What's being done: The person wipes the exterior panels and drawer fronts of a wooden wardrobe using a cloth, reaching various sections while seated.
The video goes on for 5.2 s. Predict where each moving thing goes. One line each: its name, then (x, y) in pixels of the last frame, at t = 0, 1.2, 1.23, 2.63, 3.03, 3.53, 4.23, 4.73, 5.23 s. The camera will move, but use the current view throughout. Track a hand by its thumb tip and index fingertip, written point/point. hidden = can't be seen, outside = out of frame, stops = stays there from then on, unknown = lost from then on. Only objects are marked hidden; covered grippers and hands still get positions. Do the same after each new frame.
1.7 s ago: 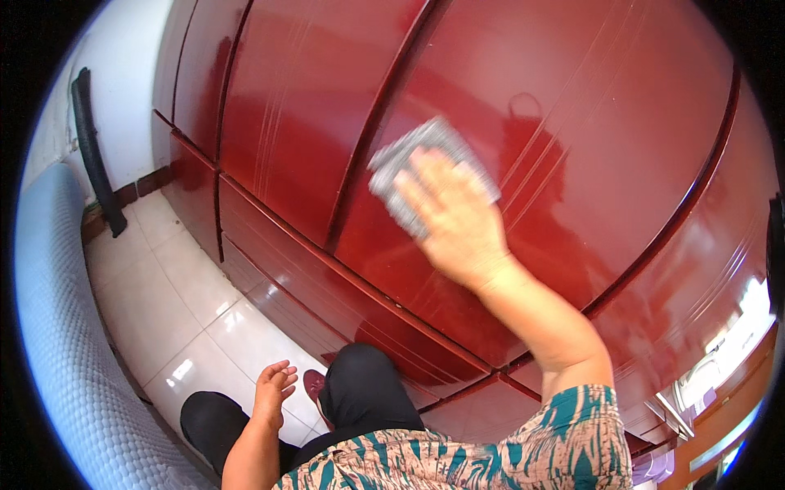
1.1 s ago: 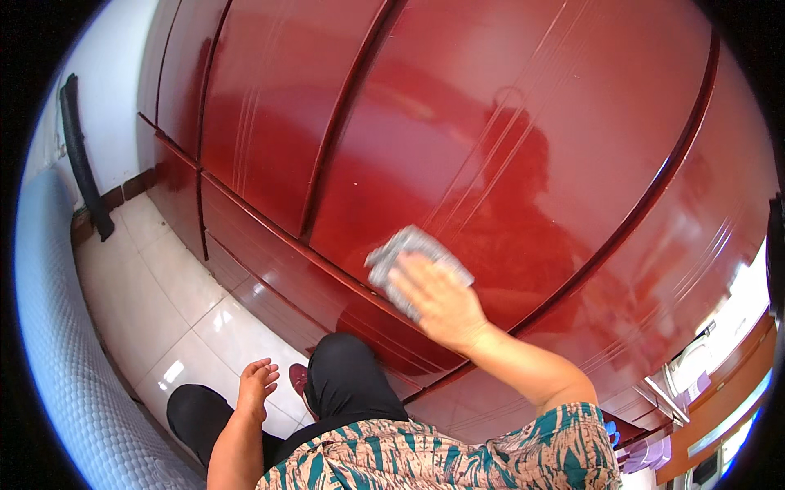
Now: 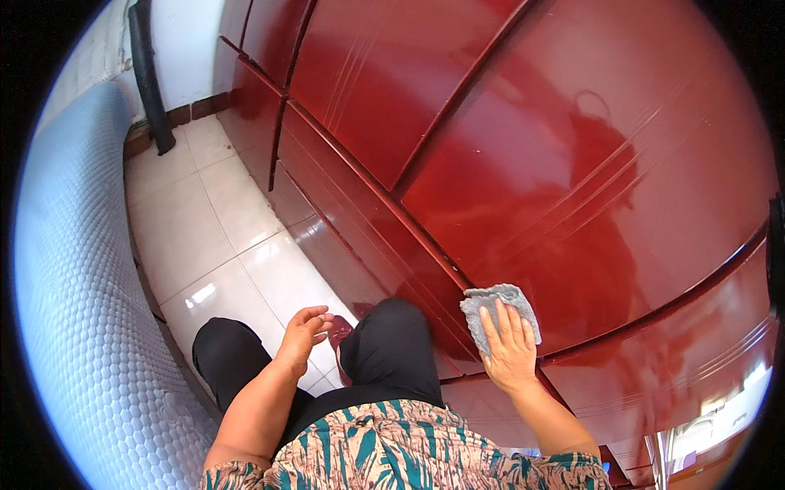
grey cleaning cloth: (499, 318) (309, 282) (312, 286) (432, 67) (308, 14) (385, 151) (288, 80) (260, 109) (313, 152)
left hand: (322, 316)/(326, 309) (320, 298)/(319, 290) (318, 297)/(319, 289) (449, 103)/(440, 51) (321, 17)/(307, 27) (402, 173)/(380, 127) (303, 82)/(297, 85) (273, 106)/(269, 115) (311, 171)/(317, 140)
right hand: (486, 350)/(486, 310) (324, 278)/(313, 264) (327, 274)/(314, 265) (289, 368)/(277, 355) (283, 365)/(279, 355) (290, 368)/(283, 355) (298, 364)/(294, 348) stops

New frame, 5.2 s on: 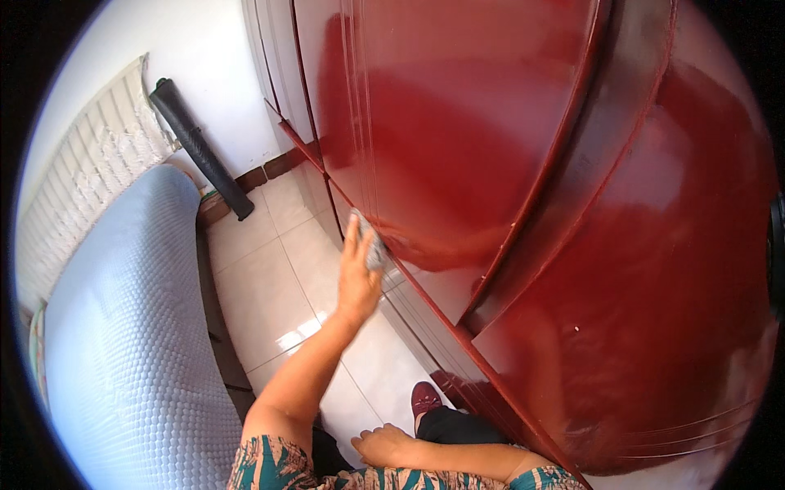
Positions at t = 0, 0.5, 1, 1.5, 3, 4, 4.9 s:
grey cleaning cloth: (369, 243) (447, 340) (376, 250) (332, 194) (358, 263) (429, 312) (477, 373)
left hand: (372, 264)/(371, 228) (445, 366)/(463, 332) (386, 265)/(383, 239) (337, 197)/(349, 199) (370, 263)/(387, 270) (455, 339)/(436, 309) (472, 396)/(483, 357)
right hand: (364, 460)/(361, 445) (359, 453)/(348, 440) (369, 466)/(366, 451) (370, 462)/(367, 446) (369, 456)/(366, 448) (378, 474)/(375, 462) (388, 466)/(386, 459)

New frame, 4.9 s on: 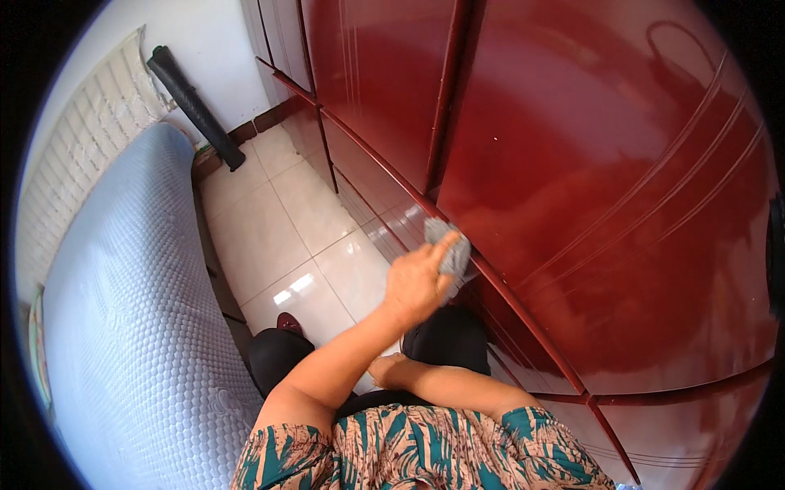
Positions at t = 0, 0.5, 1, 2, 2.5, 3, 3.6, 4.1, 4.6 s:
grey cleaning cloth: (449, 251) (466, 265) (389, 226) (432, 276) (391, 231) (381, 240) (401, 258) (361, 213) (343, 190)
left hand: (447, 274)/(453, 236) (453, 293)/(468, 251) (387, 233)/(388, 230) (437, 285)/(430, 273) (403, 248)/(393, 237) (391, 248)/(385, 243) (409, 270)/(406, 262) (366, 228)/(362, 215) (347, 201)/(345, 192)
right hand: (377, 378)/(374, 374) (374, 377)/(372, 374) (360, 385)/(355, 376) (357, 383)/(351, 377) (362, 387)/(360, 384) (360, 386)/(358, 384) (363, 387)/(361, 381) (363, 384)/(355, 372) (366, 383)/(355, 368)

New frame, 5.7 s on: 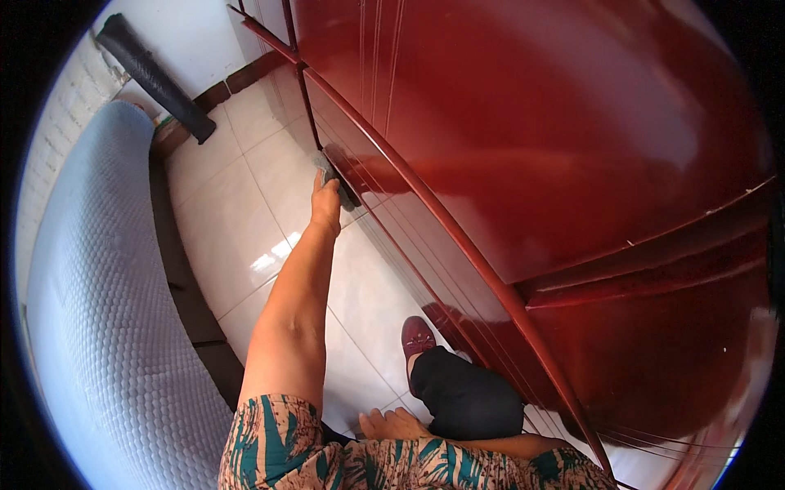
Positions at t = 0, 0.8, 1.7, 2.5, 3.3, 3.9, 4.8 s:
grey cleaning cloth: (331, 178) (326, 181) (431, 291) (446, 433) (428, 474) (406, 479) (409, 470)
left hand: (337, 183)/(328, 170) (340, 178)/(333, 176) (414, 278)/(425, 271) (392, 429)/(396, 404) (401, 472)/(402, 465) (397, 476)/(398, 471) (387, 461)/(396, 423)
right hand: (374, 433)/(361, 414) (395, 412)/(386, 396) (374, 396)/(376, 378) (467, 453)/(449, 425) (438, 480)/(426, 455) (439, 472)/(446, 468) (441, 471)/(423, 435)

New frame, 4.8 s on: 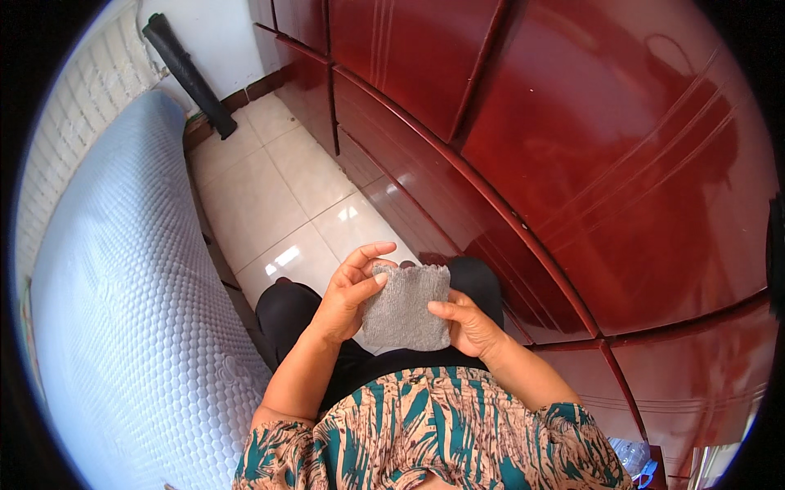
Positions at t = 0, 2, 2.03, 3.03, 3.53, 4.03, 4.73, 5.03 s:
grey cleaning cloth: (406, 306) (614, 271) (625, 265) hidden (561, 152) hidden (484, 166) (608, 43)
left hand: (388, 275)/(394, 247) (383, 276)/(386, 259) (383, 276)/(386, 260) (384, 278)/(388, 263) (383, 277)/(388, 262) (385, 278)/(388, 267) (382, 279)/(385, 270) (377, 281)/(380, 271)
right hand: (433, 304)/(416, 285) (595, 291)/(609, 278) (606, 286)/(621, 272) unknown

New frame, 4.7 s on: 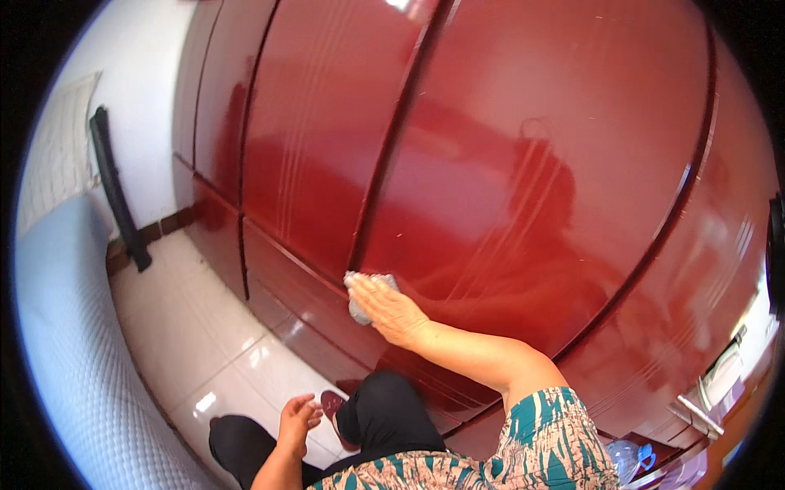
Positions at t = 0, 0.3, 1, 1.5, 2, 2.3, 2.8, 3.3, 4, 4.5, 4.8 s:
grey cleaning cloth: (372, 296) (445, 182) (492, 369) (394, 303) (342, 373) (339, 412) (319, 403) stops
left hand: (310, 405)/(310, 398) (306, 407)/(306, 399) (314, 408)/(316, 400) (316, 408)/(316, 401) (326, 407)/(324, 392) (332, 414)/(332, 404) (313, 404)/(310, 398) stops
right hand: (372, 315)/(353, 282) (421, 222)/(433, 161) (480, 386)/(480, 355) (394, 323)/(378, 295) (350, 364)/(337, 358) (360, 403)/(352, 394) (472, 478)/(471, 478) (481, 470)/(477, 469) (466, 468)/(459, 468) stops

